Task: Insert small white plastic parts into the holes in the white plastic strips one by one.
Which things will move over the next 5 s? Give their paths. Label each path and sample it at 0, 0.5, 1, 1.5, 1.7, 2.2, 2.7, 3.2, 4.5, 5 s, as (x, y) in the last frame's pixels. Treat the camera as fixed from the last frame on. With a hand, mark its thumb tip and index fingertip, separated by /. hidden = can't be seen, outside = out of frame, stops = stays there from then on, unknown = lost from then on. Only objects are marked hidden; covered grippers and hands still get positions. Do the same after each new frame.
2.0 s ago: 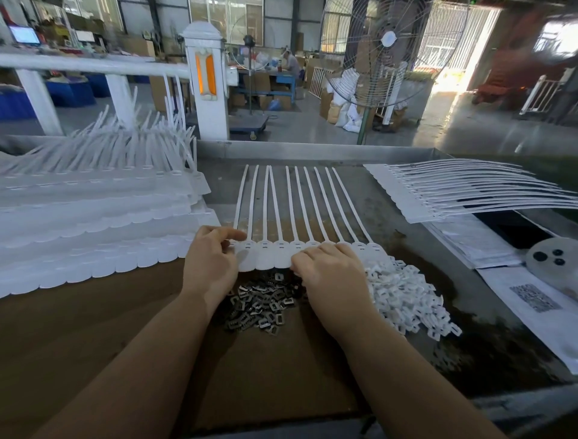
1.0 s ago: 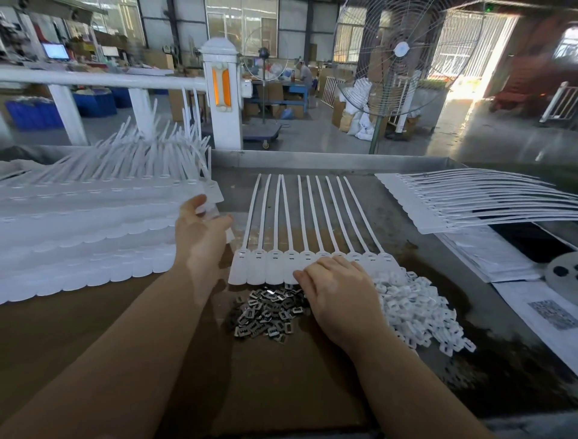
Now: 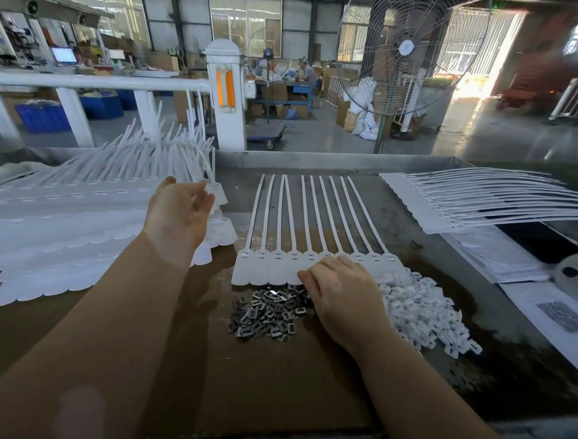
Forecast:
white plastic seal strip sheet: (116, 185) (113, 181) (145, 204) (195, 212) (237, 211) (295, 227) (321, 224) (312, 241) (317, 249) (315, 250)
left hand: (204, 185)/(183, 175) (206, 179)/(189, 173) (267, 210)/(264, 196) (289, 220)/(276, 211) (323, 227)/(320, 222) (331, 230)/(335, 226) (282, 247)/(280, 230) (278, 252)/(271, 244) (284, 289)/(288, 294) (300, 302)/(299, 297)
right hand: (304, 270)/(313, 285) (303, 268)/(314, 284) (306, 267)/(315, 286) (316, 256)/(319, 272) (330, 246)/(331, 228) (355, 240)/(358, 223) (360, 241)/(384, 216) (356, 249)/(354, 243) (315, 266)/(317, 282) (315, 267)/(317, 281)

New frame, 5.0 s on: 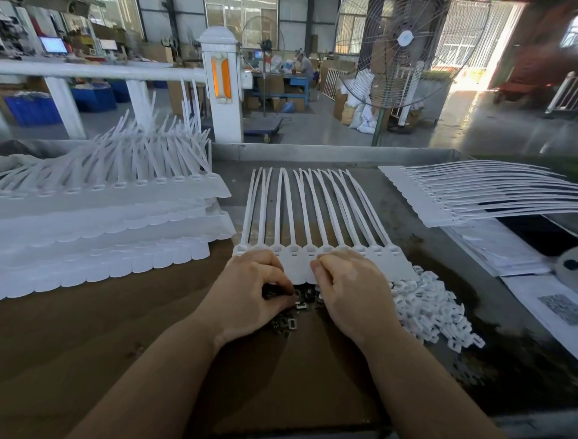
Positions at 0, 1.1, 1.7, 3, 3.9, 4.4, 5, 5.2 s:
small metal clip: hidden (266, 246) (288, 283) (242, 246) stops
left hand: (301, 297)/(300, 292) (264, 248)/(269, 244) (287, 281)/(293, 281) (238, 238)/(242, 240) (235, 238)/(239, 235) (304, 297)/(312, 294) (304, 300)/(310, 295) (308, 309)/(316, 297)

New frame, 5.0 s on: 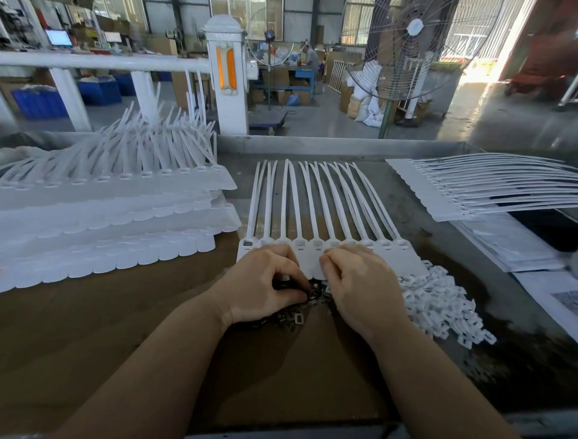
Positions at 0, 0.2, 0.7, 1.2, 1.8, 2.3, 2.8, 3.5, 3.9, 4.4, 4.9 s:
small metal clip: hidden hidden hidden (315, 301) (263, 231) (265, 239) (268, 240) (268, 237) (268, 240) stops
left hand: (311, 294)/(317, 289) (315, 302)/(324, 290) (319, 303)/(324, 292) (316, 302)/(318, 300) (260, 233)/(263, 229) (262, 230)/(265, 230) (267, 230)/(269, 232) (268, 232)/(270, 230) (263, 229)/(263, 229) (264, 230)/(263, 230) (256, 235)/(268, 233)

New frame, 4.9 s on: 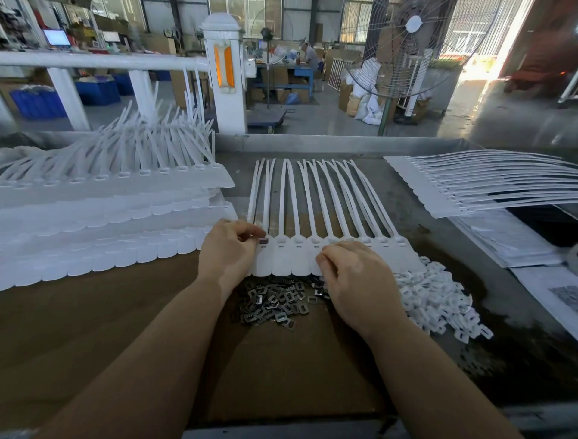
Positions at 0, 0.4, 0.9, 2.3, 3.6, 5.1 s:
small metal clip: hidden hidden (298, 282) (278, 236) (279, 237) hidden
left hand: (254, 232)/(266, 230) (253, 232)/(266, 230) (298, 280)/(307, 280) (272, 232)/(284, 232) (280, 226)/(277, 228) (316, 263)/(319, 266)

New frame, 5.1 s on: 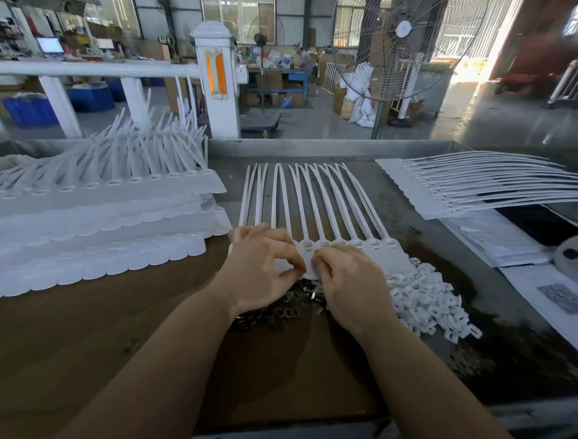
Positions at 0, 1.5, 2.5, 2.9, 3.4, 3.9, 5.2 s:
small metal clip: hidden (321, 306) (296, 244) (287, 230) (291, 242) stops
left hand: (306, 268)/(309, 271) (324, 303)/(324, 289) (294, 247)/(297, 243) (282, 226)/(291, 223) (292, 233)/(293, 235) (291, 239)/(291, 238) (273, 233)/(293, 238)

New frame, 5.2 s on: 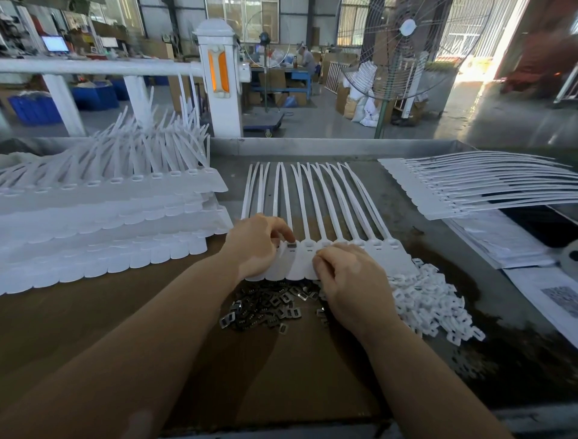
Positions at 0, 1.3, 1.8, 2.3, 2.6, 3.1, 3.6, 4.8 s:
small metal clip: hidden hidden hidden (309, 296) (310, 286) (315, 238) (313, 242) (308, 246)
left hand: (275, 232)/(295, 237) (321, 288)/(324, 285) (302, 285)/(315, 283) (314, 289)/(317, 284) (311, 279)/(313, 282) (309, 234)/(317, 234) (315, 237)/(315, 238) (254, 230)/(262, 221)

